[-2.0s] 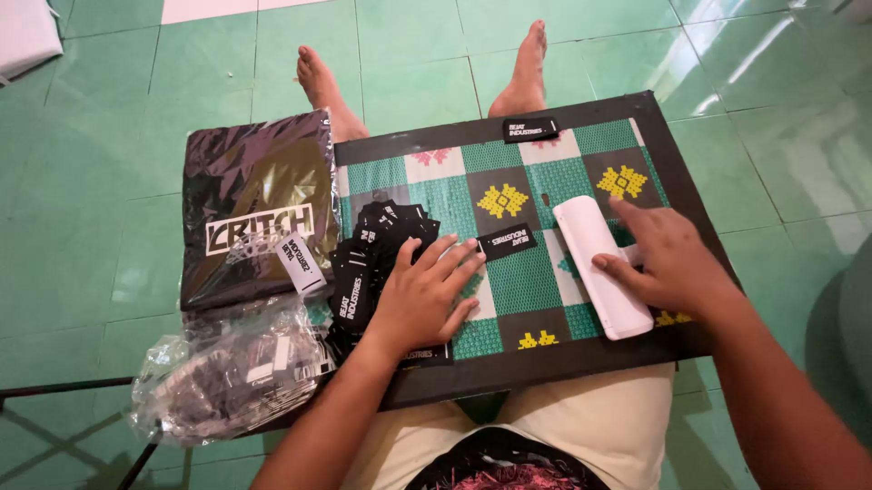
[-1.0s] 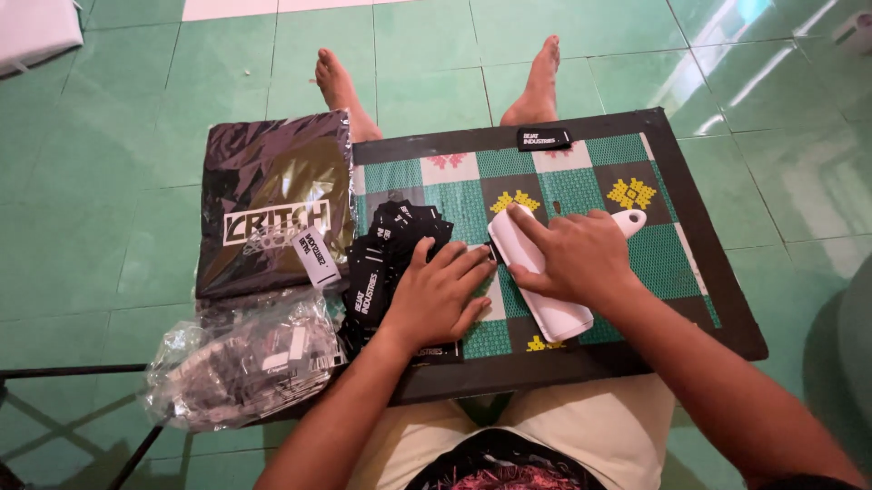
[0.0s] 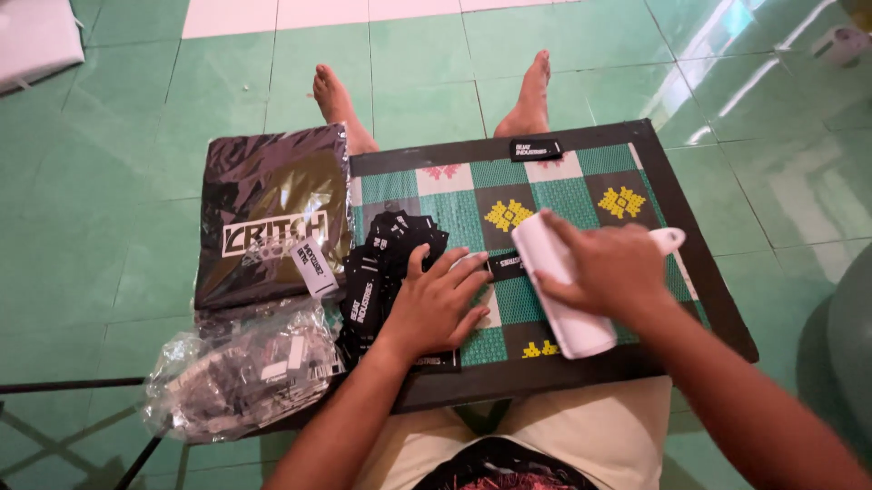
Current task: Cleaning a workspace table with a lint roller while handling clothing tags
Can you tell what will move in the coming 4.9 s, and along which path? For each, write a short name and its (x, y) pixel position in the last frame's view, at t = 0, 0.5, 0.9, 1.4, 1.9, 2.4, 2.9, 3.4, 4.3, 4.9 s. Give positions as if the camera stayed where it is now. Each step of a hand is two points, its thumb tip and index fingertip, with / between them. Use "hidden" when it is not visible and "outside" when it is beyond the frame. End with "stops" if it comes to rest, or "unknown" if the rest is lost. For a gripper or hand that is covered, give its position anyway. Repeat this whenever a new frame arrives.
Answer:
white lint roller: (572, 280) (548, 286) (544, 285) (581, 279) (570, 279) (558, 286) (610, 278) (547, 292) (605, 289) (605, 289)
right hand: (538, 278)/(544, 217) (516, 280)/(513, 227) (507, 295)/(505, 225) (546, 280)/(543, 220) (533, 280)/(532, 218) (524, 286)/(518, 225) (573, 277)/(576, 220) (514, 293)/(510, 233) (571, 284)/(581, 224) (573, 284)/(581, 224)

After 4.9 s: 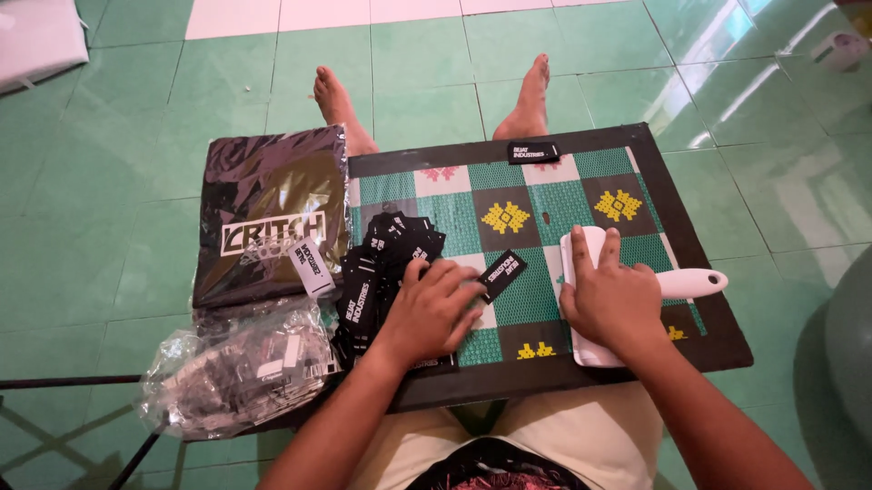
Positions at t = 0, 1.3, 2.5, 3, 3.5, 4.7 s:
white lint roller: (601, 294) (600, 296) (535, 290) (553, 289) (573, 286) (601, 280)
right hand: (570, 288)/(578, 228) (570, 289)/(578, 229) (503, 288)/(495, 230) (521, 286)/(514, 230) (540, 281)/(534, 227) (561, 278)/(560, 225)

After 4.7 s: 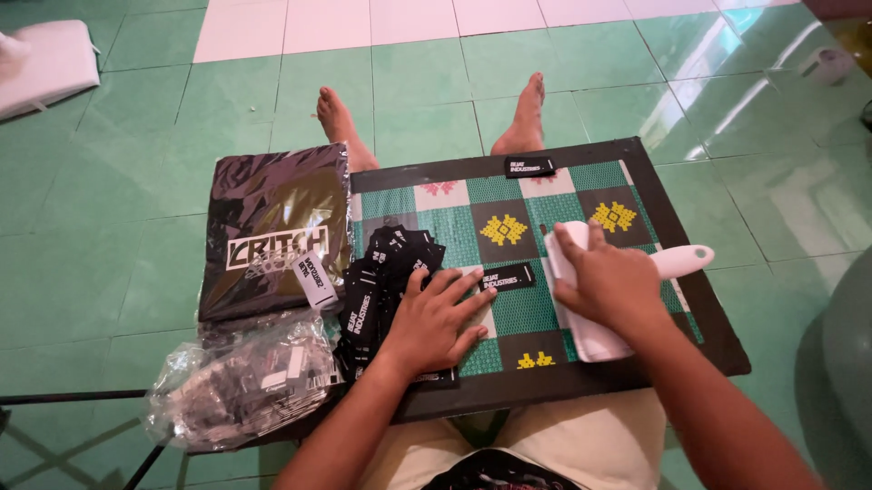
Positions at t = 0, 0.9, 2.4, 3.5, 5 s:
white lint roller: (597, 289) (600, 292) (549, 301) (550, 301) (540, 290)
left hand: (487, 330)/(492, 292) (491, 332)/(493, 292) (490, 331)/(493, 293) (490, 335)/(482, 300) (491, 364)/(482, 304)
right hand: (557, 287)/(555, 235) (565, 292)/(557, 242) (517, 295)/(507, 248) (517, 293)/(510, 245) (511, 288)/(497, 242)

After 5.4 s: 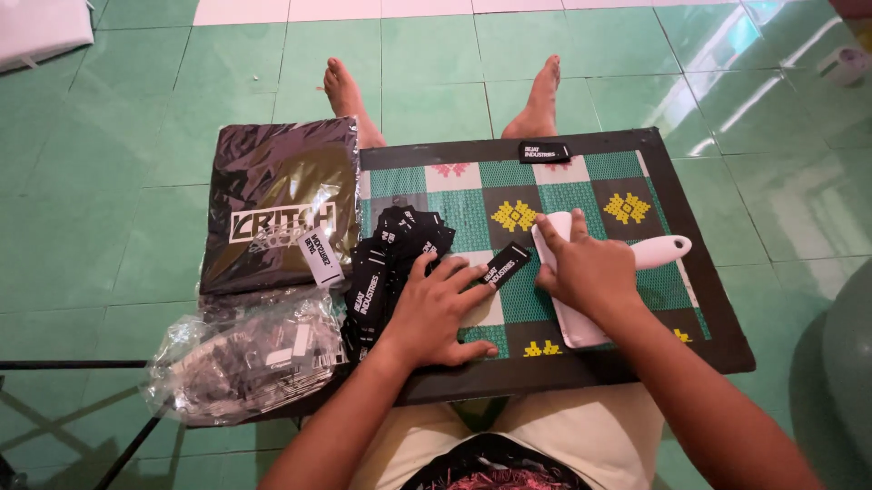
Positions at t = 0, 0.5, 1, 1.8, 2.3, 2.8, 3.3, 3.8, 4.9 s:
white lint roller: (579, 276) (544, 284) (591, 274) (610, 284) stops
black clothing tag with white lettering: (503, 267) (494, 272) (506, 266) (504, 267) (498, 265) (504, 233) (484, 238) (479, 243) (485, 253)
left hand: (500, 354)/(490, 293) (501, 350)/(491, 292) (500, 351)/(492, 291) (495, 323)/(489, 289) (493, 318)/(489, 290) (491, 284)/(469, 228) (459, 243)/(458, 224) (451, 240)/(442, 233) (458, 254)/(447, 227)
right hand: (548, 268)/(539, 220) (508, 280)/(494, 235) (558, 265)/(548, 219) (584, 266)/(586, 224) (514, 258)/(521, 229) (520, 232)/(509, 206) (524, 235)/(519, 212) (516, 249)/(526, 217) (499, 256)/(497, 231)

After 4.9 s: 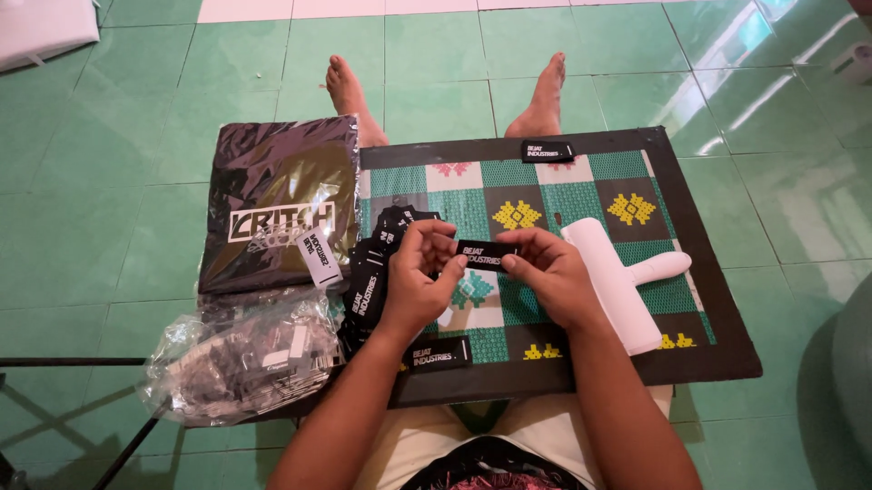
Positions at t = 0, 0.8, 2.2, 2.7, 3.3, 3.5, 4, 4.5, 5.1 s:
black clothing tag with white lettering: (488, 256) (482, 263) (483, 275) (476, 276) (476, 269) (476, 276) (481, 284) (476, 269) (476, 270)
left hand: (461, 257)/(449, 230) (463, 247)/(466, 264) (480, 260)/(483, 271) (472, 255)/(476, 264) (470, 250)/(472, 260) (474, 254)/(473, 261) (479, 258)/(477, 263) (469, 253)/(469, 262) (474, 253)/(471, 260)
right hand: (502, 259)/(500, 234) (509, 254)/(507, 232) (501, 252)/(496, 273) (506, 253)/(494, 275) (496, 258)/(491, 270) (497, 257)/(490, 275) (499, 260)/(499, 270) (503, 256)/(505, 254) (492, 262)/(487, 254)

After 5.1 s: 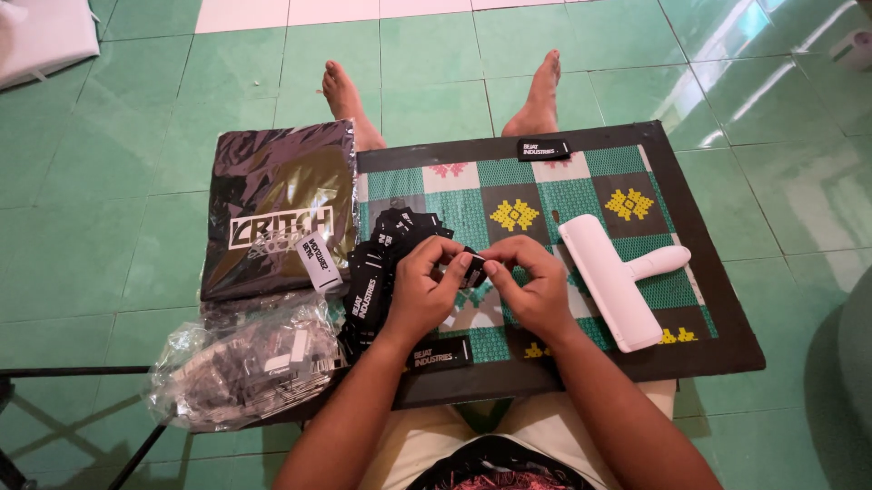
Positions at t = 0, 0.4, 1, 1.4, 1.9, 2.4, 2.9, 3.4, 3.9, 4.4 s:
black clothing tag with white lettering: (471, 269) (478, 271) (487, 254) (482, 250) (483, 255) (482, 252) (551, 199) (548, 148) (540, 151) (540, 151)
left hand: (469, 252)/(466, 260) (472, 256)/(468, 260) (479, 276)/(475, 273) (458, 248)/(460, 266) (451, 245)/(461, 263) (457, 252)/(457, 260) (533, 214)/(514, 192) (529, 150)/(519, 145) (519, 171)/(510, 150) (523, 168)/(511, 142)
right hand: (487, 262)/(483, 253) (500, 254)/(491, 242) (526, 236)/(519, 243) (523, 242)/(517, 245) (514, 246)/(512, 247) (513, 244)/(511, 248) (586, 200)/(588, 200) (573, 143)/(579, 136) (566, 159)/(572, 141) (562, 170)/(566, 143)

